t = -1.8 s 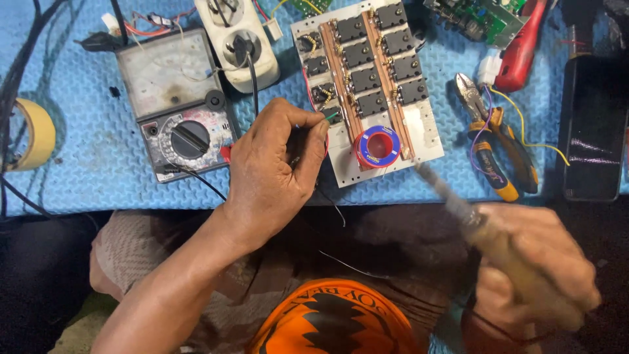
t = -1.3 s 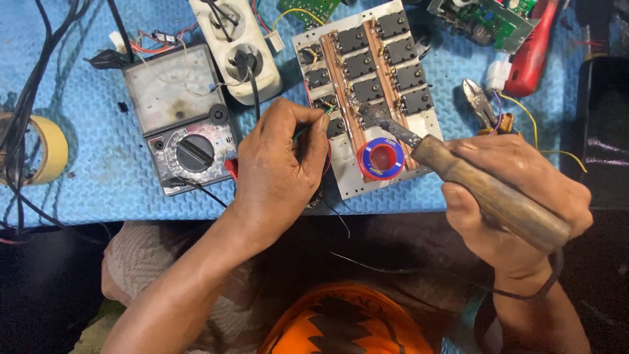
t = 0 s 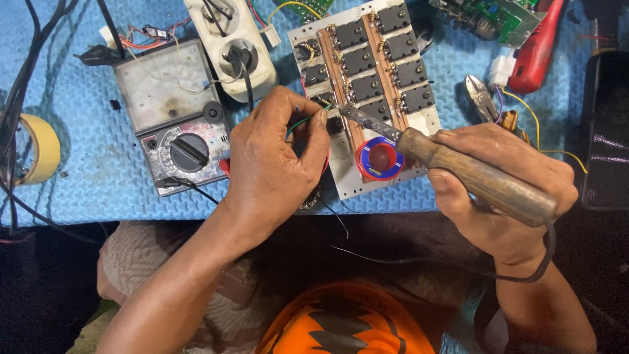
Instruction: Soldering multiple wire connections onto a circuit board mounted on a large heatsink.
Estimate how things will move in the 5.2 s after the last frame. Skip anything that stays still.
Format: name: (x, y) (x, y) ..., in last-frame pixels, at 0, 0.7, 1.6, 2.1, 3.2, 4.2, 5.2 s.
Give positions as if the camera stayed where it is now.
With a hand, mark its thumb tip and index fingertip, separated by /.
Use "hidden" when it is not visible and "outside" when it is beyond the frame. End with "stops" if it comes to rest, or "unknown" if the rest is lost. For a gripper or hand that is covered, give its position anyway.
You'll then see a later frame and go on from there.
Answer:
wooden-handled soldering iron: (436, 157) (433, 157) (435, 156) (429, 163) (425, 166) (459, 169) (432, 158)
green wire: (297, 125) (296, 124) (295, 125) (294, 126) (295, 126) (299, 126) (317, 121)
left hand: (324, 120)/(318, 117) (325, 120)/(317, 115) (325, 119)/(317, 116) (324, 118)/(316, 116) (328, 116)/(321, 119) (328, 113)/(321, 118) (254, 123)/(274, 110)
right hand: (434, 170)/(451, 143) (427, 167)/(446, 145) (433, 167)/(449, 145) (424, 176)/(440, 153) (418, 178)/(435, 157) (457, 186)/(475, 161) (383, 195)/(420, 180)

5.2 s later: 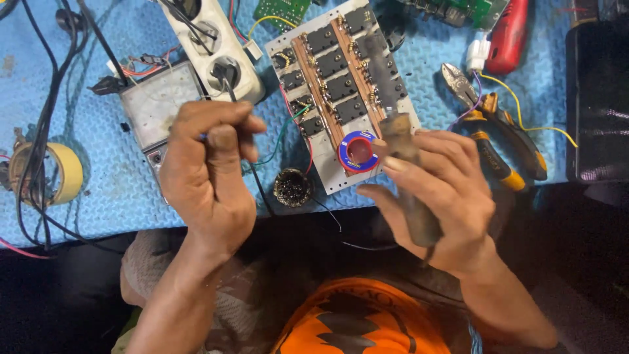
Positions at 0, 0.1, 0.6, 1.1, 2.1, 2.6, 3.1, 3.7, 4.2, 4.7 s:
wooden-handled soldering iron: (401, 146) (389, 141) (417, 145) (415, 199) (388, 165) (416, 109) (422, 110) (420, 114) (422, 111) (418, 108)
red and blue solder spool: (359, 152) (359, 152) (363, 162) (351, 204) (302, 207) (274, 130) (275, 115) stops
green wire: (279, 140) (279, 140) (279, 140) (279, 140) (279, 140) hidden hidden hidden (303, 176) (306, 176)
left hand: (220, 128)/(242, 116) (259, 149)/(278, 136) (360, 181)/(369, 137) (364, 212)/(361, 176) (346, 190)/(326, 173) (310, 117)/(306, 98) (305, 119)/(305, 105) (304, 118)/(307, 108) (306, 117)/(308, 104) (306, 116)/(312, 105)
right hand: (361, 185)/(388, 167) (344, 191)/(374, 157) (377, 181)/(405, 167) (368, 211)/(411, 216) (354, 187)/(387, 197) (400, 144)/(411, 139) (408, 140)/(413, 136) (407, 140)/(413, 137) (413, 139)/(414, 134) (407, 138)/(412, 129)

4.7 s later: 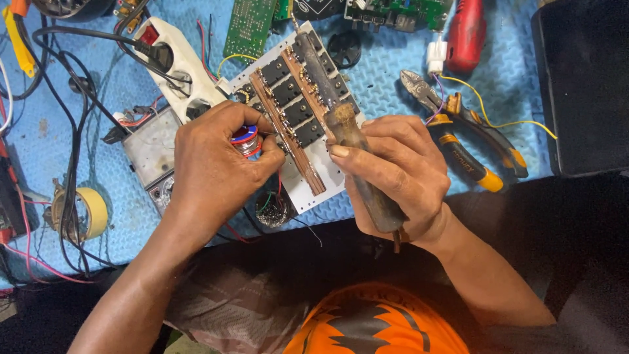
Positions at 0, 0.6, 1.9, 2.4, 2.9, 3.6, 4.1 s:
wooden-handled soldering iron: (347, 131) (348, 134) (346, 131) (345, 141) (362, 166) (353, 172) (348, 170)
red and blue solder spool: (246, 142) (254, 151) (248, 155) (219, 170) (213, 171) (216, 163) (216, 164)
green wire: (265, 202) hidden hidden (256, 141) (253, 143) (251, 184) (250, 186)
left hand: (266, 143)/(269, 133) (264, 142)/(261, 136) (267, 136)/(264, 130) (245, 148)/(244, 146) (237, 144)/(236, 144) (238, 136)/(236, 137) (237, 137)/(237, 140)
right hand: (345, 158)/(339, 154) (347, 160)/(339, 156) (348, 162)/(340, 152) (342, 180)/(349, 153) (372, 192)/(385, 158) (357, 193)/(370, 164) (354, 190)/(361, 161)

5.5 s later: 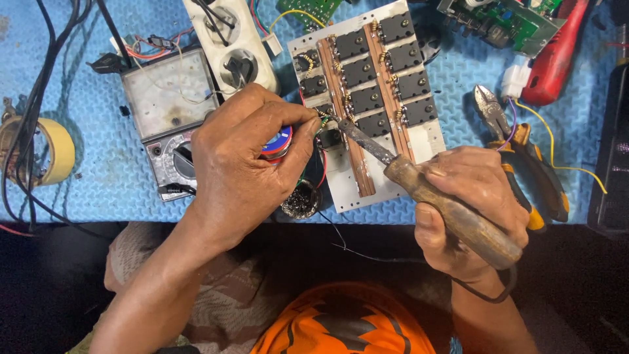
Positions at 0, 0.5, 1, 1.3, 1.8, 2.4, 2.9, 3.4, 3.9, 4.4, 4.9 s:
wooden-handled soldering iron: (418, 185) (417, 185) (423, 184) (419, 185) (418, 186) (418, 186) (423, 186) (419, 185) (437, 183) (439, 185) (450, 179)
red and blue solder spool: (276, 142) (277, 142) (274, 164) (287, 160) (289, 158) (289, 158) (289, 157) (289, 157) (289, 157) (288, 155) (234, 133)
green wire: (300, 179) (301, 179) (317, 132) (314, 136) (321, 130) (322, 123) (324, 124) (324, 123) (323, 122) (324, 121) (311, 156)
left hand: (311, 117)/(313, 119) (311, 114)/(313, 119) (314, 138)/(312, 130) (325, 136)/(316, 123) (322, 129)/(319, 128) (318, 131)/(320, 125) (316, 130)/(320, 127) (318, 131)/(320, 125) (314, 126)/(322, 126) (317, 126)/(322, 123) (244, 146)/(267, 82)
right hand: (424, 209)/(433, 181) (425, 209)/(433, 181) (431, 210)/(438, 180) (427, 210)/(434, 182) (426, 210)/(433, 182) (426, 208)/(433, 183) (432, 215)/(440, 184) (426, 207)/(432, 182) (447, 214)/(461, 182) (450, 216)/(463, 181) (449, 235)/(480, 195)

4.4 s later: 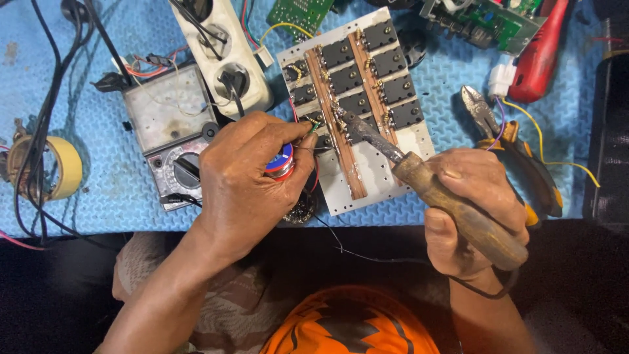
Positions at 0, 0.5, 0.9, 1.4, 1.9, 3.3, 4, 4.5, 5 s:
wooden-handled soldering iron: (425, 184) (432, 178) (440, 173) (453, 201) (444, 209) (469, 323) (538, 270) (437, 256) (463, 341)
red and blue solder spool: (279, 161) (223, 143) (254, 161) (340, 194) (356, 191) (337, 192) stops
green wire: (313, 127) (271, 213) stops
blue wire: hidden hidden hidden hidden hidden (307, 276) (413, 281) (373, 277) (311, 236)
left hand: (305, 133)/(308, 130) (231, 155)/(251, 94) (267, 190)/(272, 106) (361, 204)/(355, 159) (370, 203)/(367, 161) (388, 313)/(412, 300) outside/(388, 286) (365, 288)/(365, 280) (331, 243)/(334, 236)
right hand: (436, 214)/(448, 179) (435, 232)/(462, 193) (410, 212)/(443, 203) (398, 224)/(449, 231) (392, 225)/(436, 241) (427, 308)/outside (491, 264)/(524, 309) (390, 275)/(419, 294) outside

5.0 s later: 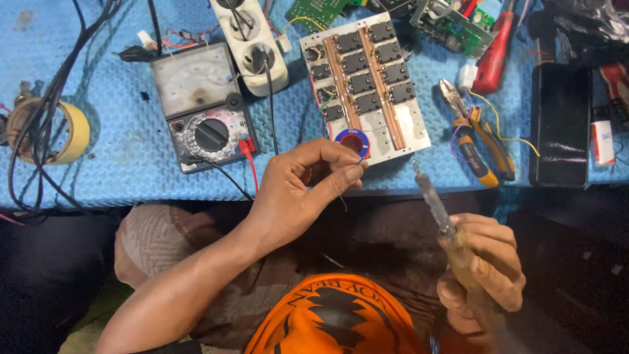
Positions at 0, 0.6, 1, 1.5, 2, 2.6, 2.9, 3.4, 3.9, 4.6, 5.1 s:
wooden-handled soldering iron: (456, 248) (435, 249) (427, 249) (426, 249) (425, 249) (425, 249) (427, 253) (424, 251) (424, 250) (428, 252) (419, 203)
blue wire: (339, 169) (337, 177) (336, 180) (336, 180) (335, 180) (335, 182) hidden hidden hidden hidden (396, 203)
left hand: (357, 171)/(357, 170) (359, 173)/(359, 175) (361, 177)/(362, 182) (361, 177)/(361, 184) (361, 178)/(359, 184) (362, 178)/(361, 184) (359, 177)/(361, 182) (360, 179)/(358, 189) (360, 178)/(362, 189) (359, 176)/(360, 192) (384, 210)/(382, 207)
right hand: (450, 293)/(478, 270) (428, 273)/(446, 253) (422, 274)/(438, 251) (423, 273)/(439, 251) (422, 273)/(437, 251) (421, 272)/(437, 251) (421, 274)/(437, 255) (419, 272)/(436, 253) (419, 271)/(436, 251) (422, 276)/(439, 254) (404, 212)/(424, 217)

